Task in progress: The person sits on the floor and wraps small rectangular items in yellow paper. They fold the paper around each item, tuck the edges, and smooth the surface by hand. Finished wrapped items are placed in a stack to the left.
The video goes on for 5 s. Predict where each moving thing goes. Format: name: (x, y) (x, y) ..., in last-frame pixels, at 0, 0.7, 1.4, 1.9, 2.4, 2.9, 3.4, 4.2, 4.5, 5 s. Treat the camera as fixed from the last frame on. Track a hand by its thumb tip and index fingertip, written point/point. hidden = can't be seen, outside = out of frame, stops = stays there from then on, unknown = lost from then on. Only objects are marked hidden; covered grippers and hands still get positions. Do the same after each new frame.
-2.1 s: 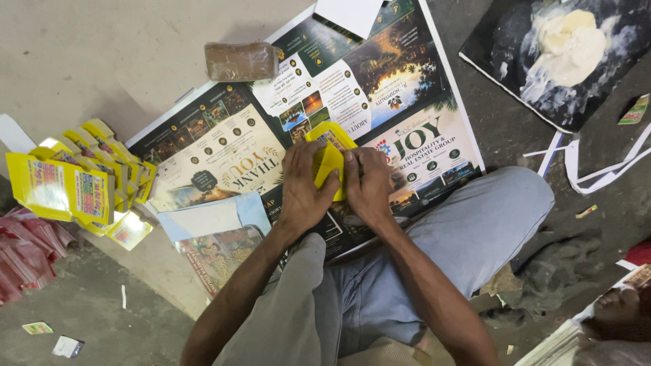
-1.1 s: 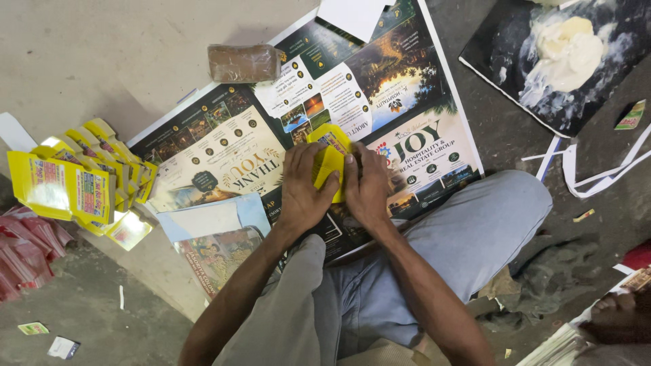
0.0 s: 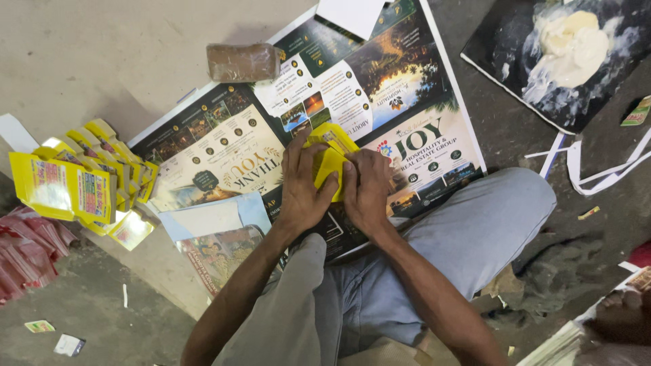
bunch of yellow printed paper packets: (332, 158) (331, 158) (330, 170) (325, 172) (326, 167) (328, 161) (334, 146) (339, 155) (338, 145) (335, 151)
left hand: (333, 175)/(319, 146) (334, 174)/(321, 141) (330, 176)/(317, 143) (322, 191)/(312, 171) (321, 192)/(312, 174) (301, 184)/(308, 161) (324, 160)/(322, 145) (338, 132)/(328, 127) (340, 149)/(324, 125) (339, 171)/(321, 131)
right hand: (349, 162)/(349, 155) (349, 160)/(350, 150) (348, 164)/(347, 156) (334, 182)/(344, 161) (341, 168)/(347, 147) (347, 179)/(354, 158) (343, 166)/(351, 157) (360, 155)/(362, 149) (356, 159)/(359, 139) (340, 167)/(341, 137)

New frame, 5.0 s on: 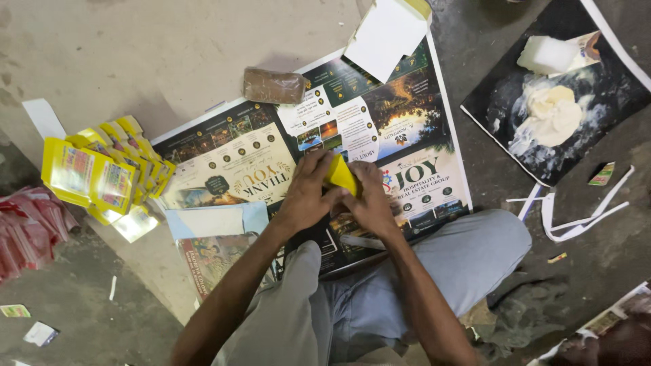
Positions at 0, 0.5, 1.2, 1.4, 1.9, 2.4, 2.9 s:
bunch of yellow printed paper packets: (341, 175) (339, 174) (324, 179) (334, 175) (329, 179) (347, 171) (344, 169)
brown tape-wrapped brick: (274, 86) (274, 86) (277, 81) (274, 69) (333, 135) (365, 144) (377, 191)
left hand: (343, 193)/(331, 155) (332, 168)/(326, 154) (360, 224)/(372, 196) (363, 223)/(373, 188) (365, 227)/(375, 198) (348, 193)/(333, 153) (349, 201)/(331, 150)
right hand: (344, 189)/(348, 163) (351, 176)/(359, 165) (254, 103)/(238, 56) (248, 78)/(247, 27) (328, 151)/(333, 133) (369, 159)/(385, 130) (367, 199)/(383, 187)

